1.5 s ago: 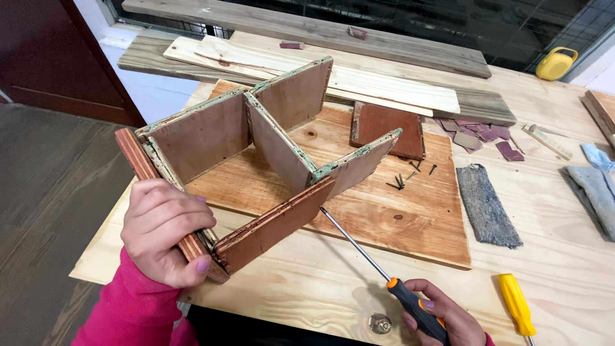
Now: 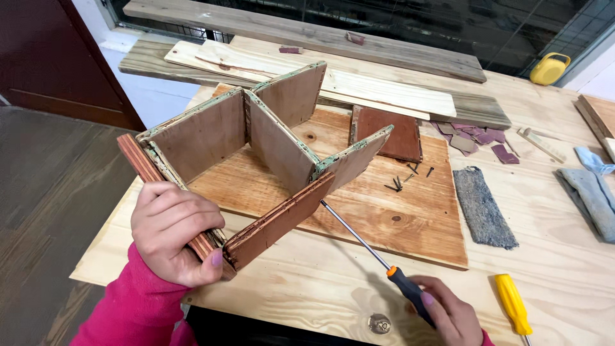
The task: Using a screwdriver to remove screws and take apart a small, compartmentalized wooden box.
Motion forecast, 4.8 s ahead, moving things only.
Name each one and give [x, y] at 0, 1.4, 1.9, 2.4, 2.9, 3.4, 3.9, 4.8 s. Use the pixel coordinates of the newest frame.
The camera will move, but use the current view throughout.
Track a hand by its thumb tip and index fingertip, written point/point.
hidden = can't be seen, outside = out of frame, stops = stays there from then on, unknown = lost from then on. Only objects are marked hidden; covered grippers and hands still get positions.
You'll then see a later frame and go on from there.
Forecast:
right hand: [426, 295]/[410, 282] [417, 302]/[433, 284] [417, 299]/[434, 287] [417, 302]/[436, 284] [417, 309]/[428, 280] [424, 298]/[405, 292] [440, 292]/[415, 286] [440, 290]/[415, 286]

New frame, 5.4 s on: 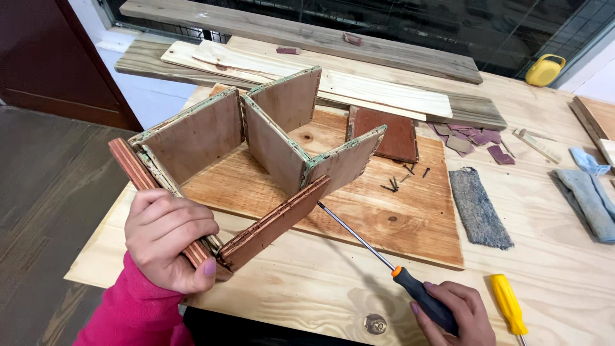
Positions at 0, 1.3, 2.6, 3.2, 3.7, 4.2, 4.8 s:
black and orange screwdriver: [397, 273] [395, 275] [354, 297] [400, 277] stops
right hand: [413, 304]/[429, 285] [429, 301]/[422, 292] [394, 314]/[391, 293] [436, 299]/[420, 286] [438, 295]/[423, 281] [436, 296]/[419, 283] [434, 302]/[421, 285]

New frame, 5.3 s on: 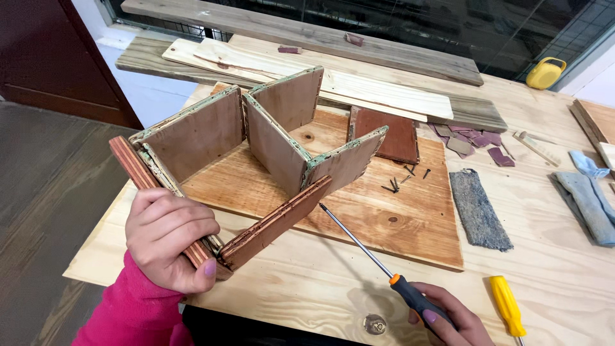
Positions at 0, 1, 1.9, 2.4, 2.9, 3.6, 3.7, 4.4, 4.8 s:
black and orange screwdriver: [395, 280] [397, 277] [402, 273] [337, 275] [332, 265] stops
red-brown wooden box section: [203, 187] [203, 188] [203, 189] [203, 187] [202, 187] [204, 190] [204, 190] [213, 83] [268, 91]
pale wooden box section with green edges: [286, 141] [287, 142] [287, 142] [287, 142] [283, 142] [287, 146] [289, 144] [503, 89] [509, 128]
left hand: [213, 259]/[215, 232] [214, 259]/[216, 233] [213, 258]/[215, 232] [213, 259]/[215, 232] [213, 256]/[215, 233] [210, 261]/[216, 234] [205, 263]/[213, 235] [52, 43]/[116, 68] outside/[274, 24]
right hand: [424, 313]/[409, 287] [431, 303]/[416, 292] [419, 308]/[428, 283] [364, 287]/[361, 264] [324, 213]/[329, 216] [326, 177]/[332, 143] [327, 180]/[339, 152] [538, 179]/[548, 131] [522, 179]/[525, 143]

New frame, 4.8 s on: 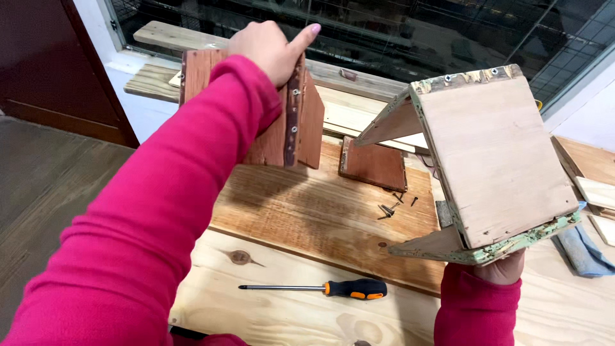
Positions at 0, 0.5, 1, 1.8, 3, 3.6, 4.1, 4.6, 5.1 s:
black and orange screwdriver: [324, 288] [324, 288] [324, 288] [324, 288] hidden [493, 245] [532, 304] [451, 336] [442, 328]
red-brown wooden box section: [269, 120] [287, 117] [261, 97] stops
pale wooden box section with green edges: [488, 161] [484, 173] [431, 190] [331, 177] [326, 176] [312, 177] [313, 174] [308, 176] [308, 178]
left hand: [319, 23]/[277, 62] [337, 56]/[303, 62] [304, 77]/[307, 65] [248, 208]/[265, 144] [267, 205]/[268, 154] [256, 186]/[255, 153] [314, 229]/[290, 235] [311, 202]/[311, 206] [312, 204]/[316, 205]
right hand: [501, 209]/[503, 176] [491, 232]/[493, 208] [437, 247]/[436, 229] [397, 187]/[389, 182] unknown

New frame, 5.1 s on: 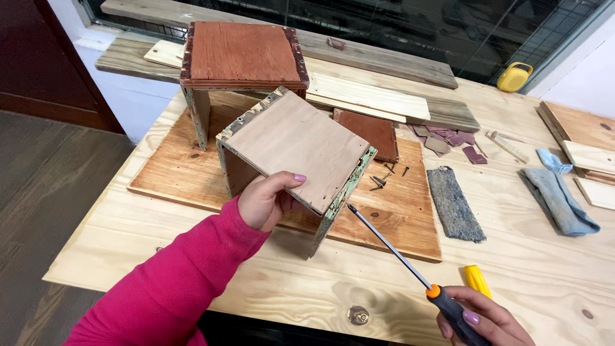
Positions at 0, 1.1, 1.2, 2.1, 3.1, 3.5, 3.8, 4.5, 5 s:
black and orange screwdriver: [433, 292] [431, 288] [426, 290] [429, 287] [444, 285] [432, 286] [445, 287] [450, 290] [447, 281]
left hand: [301, 178]/[305, 179] [303, 178]/[314, 168] stops
right hand: [465, 315]/[440, 296] [454, 312]/[447, 289] [457, 303]/[428, 313] [459, 315]/[441, 310] [462, 316]/[482, 298] [469, 319]/[450, 304] [472, 322]/[485, 301] [478, 319]/[497, 308] [470, 314]/[481, 288]

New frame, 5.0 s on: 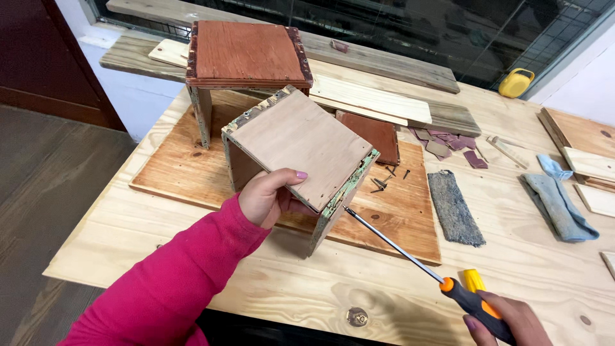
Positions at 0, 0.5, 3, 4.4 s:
black and orange screwdriver: [447, 284] [438, 293] [436, 265] [439, 277]
pale wooden box section with green edges: [300, 149] [302, 147] [329, 138] [330, 138]
left hand: [303, 176]/[315, 171] [304, 177]/[315, 169] [319, 305]/[352, 313] [319, 166]/[349, 158]
right hand: [469, 318]/[480, 292] [469, 318]/[456, 306] [451, 312]/[449, 283] [481, 319]/[457, 292]

